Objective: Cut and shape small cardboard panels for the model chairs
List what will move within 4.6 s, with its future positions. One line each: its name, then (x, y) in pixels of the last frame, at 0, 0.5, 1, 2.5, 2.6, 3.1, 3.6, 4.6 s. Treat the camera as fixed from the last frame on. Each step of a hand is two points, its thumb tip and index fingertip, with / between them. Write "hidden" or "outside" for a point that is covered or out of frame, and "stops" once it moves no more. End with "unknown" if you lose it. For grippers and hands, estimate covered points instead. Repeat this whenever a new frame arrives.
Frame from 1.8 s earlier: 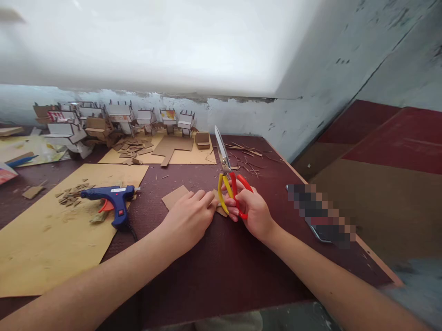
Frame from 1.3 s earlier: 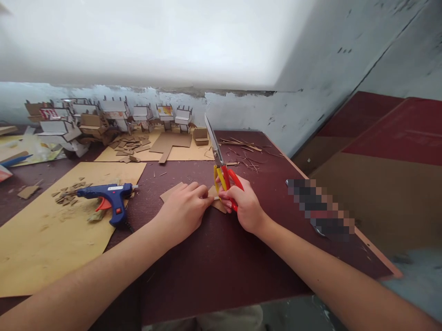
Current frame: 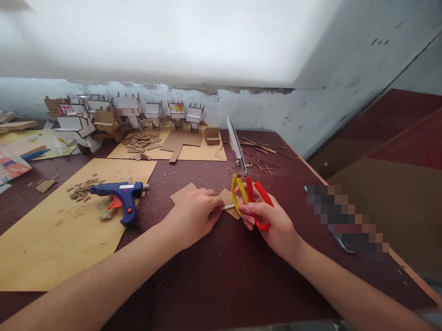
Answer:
red and yellow handled scissors: (243, 171) (257, 154) (255, 175) (232, 169) (232, 169) (232, 166) (228, 165) (228, 159)
thin white strip: (231, 206) (242, 203) (242, 202) (221, 207) (221, 207) (220, 204) (220, 202) (218, 198)
left hand: (220, 208)/(223, 214) (221, 208)/(221, 217) (221, 208)/(224, 217) (215, 206)/(214, 216) (215, 204)/(213, 215) (214, 203)/(216, 211) (216, 203)/(216, 210) (205, 204)/(211, 205)
right hand: (245, 202)/(239, 194) (255, 182)/(252, 175) (256, 187)/(264, 180) (229, 193)/(230, 200) (229, 191)/(229, 200) (229, 185)/(229, 191) (226, 184)/(226, 190) (224, 177)/(227, 183)

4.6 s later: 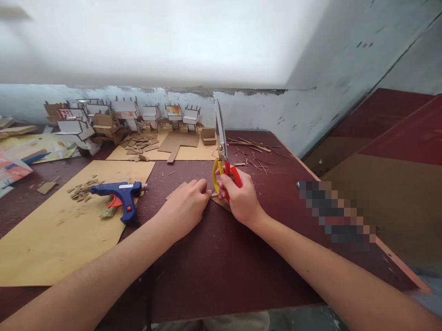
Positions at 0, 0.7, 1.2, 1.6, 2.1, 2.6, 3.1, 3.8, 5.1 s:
red and yellow handled scissors: (222, 157) (225, 149) (257, 121) (255, 166) (246, 169) (245, 166) (243, 161) (239, 164) (224, 146)
thin white strip: (215, 195) (217, 189) (242, 201) (237, 203) (234, 203) (234, 201) (232, 197) (229, 197) (222, 186)
left hand: (202, 201)/(208, 203) (202, 197)/(210, 195) (214, 203)/(217, 208) (218, 208)/(226, 209) (216, 209)/(225, 209) (217, 210)/(222, 206) (216, 207)/(222, 199) (216, 206)/(219, 205) (206, 194)/(217, 189)
right hand: (219, 175)/(222, 180) (216, 159)/(217, 165) (248, 149)/(244, 146) (258, 186)/(251, 192) (249, 187)/(246, 194) (247, 182)/(244, 190) (242, 177)/(240, 182) (238, 181)/(238, 189) (222, 159)/(224, 164)

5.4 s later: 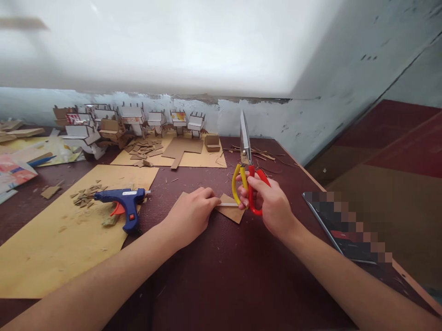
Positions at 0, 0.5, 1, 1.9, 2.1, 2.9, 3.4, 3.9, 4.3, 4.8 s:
red and yellow handled scissors: (246, 160) (231, 169) (226, 155) (266, 150) (261, 155) (259, 154) (253, 160) (242, 191) (236, 189) (234, 184)
thin white strip: (231, 205) (225, 205) (221, 195) (240, 189) (240, 189) (235, 191) (251, 226) (244, 224) (244, 225) (243, 219)
left hand: (211, 206)/(220, 207) (210, 209)/(220, 211) (210, 201)/(218, 199) (235, 215)/(230, 210) (239, 221)/(237, 208) (214, 196)/(211, 201) (224, 225)/(224, 233) (218, 227)/(221, 237) (221, 226)/(221, 236) (215, 226)/(216, 236)
right hand: (245, 176)/(242, 182) (232, 183)/(231, 189) (221, 160)/(219, 170) (264, 165)/(262, 167) (259, 172)/(259, 169) (258, 170)/(257, 170) (257, 177)/(255, 182) (248, 216)/(246, 235) (239, 218)/(242, 230) (237, 212)/(237, 218)

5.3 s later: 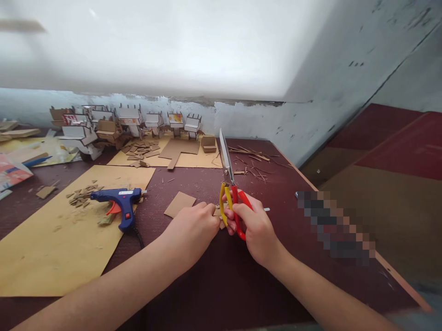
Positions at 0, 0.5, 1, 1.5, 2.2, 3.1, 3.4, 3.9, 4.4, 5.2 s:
red and yellow handled scissors: (228, 178) (226, 172) (226, 169) (228, 166) (227, 160) (252, 180) (243, 182) (249, 175) (248, 170) (259, 160)
thin white strip: (237, 215) (233, 209) (231, 206) (229, 204) (225, 200) (231, 216) (229, 216) (230, 212) (231, 209) (234, 211)
left hand: (208, 226)/(212, 232) (205, 224)/(214, 226) (206, 222)/(209, 223) (206, 213)/(209, 217) (203, 207)/(213, 206) (211, 216)/(212, 225) (206, 219)/(212, 226) (209, 222)/(217, 221) (210, 215)/(220, 212) (200, 214)/(213, 215)
right hand: (230, 205)/(230, 208) (225, 198)/(226, 200) (223, 193)/(222, 191) (225, 191)/(224, 188) (221, 180)/(220, 177) (237, 190)/(245, 213) (232, 190)/(241, 211) (238, 182)/(243, 204) (237, 176)/(240, 195) (243, 164)/(245, 187)

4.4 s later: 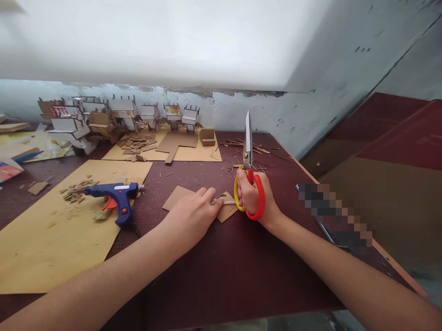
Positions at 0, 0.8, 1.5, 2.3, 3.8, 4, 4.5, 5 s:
red and yellow handled scissors: (248, 162) (259, 151) (247, 165) (250, 152) (228, 165) (227, 162) (257, 152) (241, 161)
left hand: (209, 209)/(220, 205) (199, 207)/(212, 208) (200, 210)/(208, 214) (200, 202)/(203, 209) (198, 205)/(200, 214) (199, 203)/(201, 212) (206, 202)/(210, 208) (206, 202)/(209, 208)
right hand: (237, 168)/(240, 188) (243, 156)/(245, 180) (235, 171)/(236, 193) (235, 156)/(234, 179) (216, 172)/(217, 195) (213, 167)/(215, 190) (240, 160)/(242, 185) (232, 168)/(236, 192)

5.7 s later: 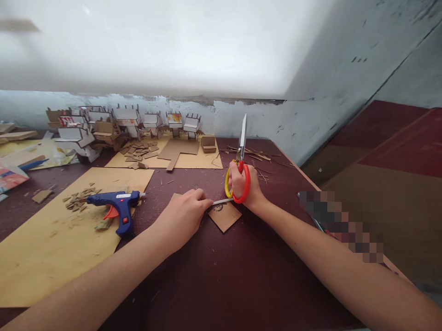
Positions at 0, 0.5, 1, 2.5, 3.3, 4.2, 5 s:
red and yellow handled scissors: (240, 156) (248, 170) (231, 166) (243, 173) stops
brown cardboard square with printed mark: (224, 216) (224, 216) (224, 216) (222, 206) (216, 196) (217, 193) (219, 199)
left hand: (204, 206)/(214, 206) (207, 212)/(215, 219) (205, 210)/(213, 213) (224, 196)/(224, 207) (219, 189)/(222, 195) (227, 201)/(227, 211) (217, 193)/(205, 199)
right hand: (228, 159)/(229, 174) (234, 177)/(238, 201) (221, 170)/(226, 188) (224, 198)/(231, 199) (221, 199)/(229, 207) (218, 203)/(228, 208) (222, 200)/(231, 202)

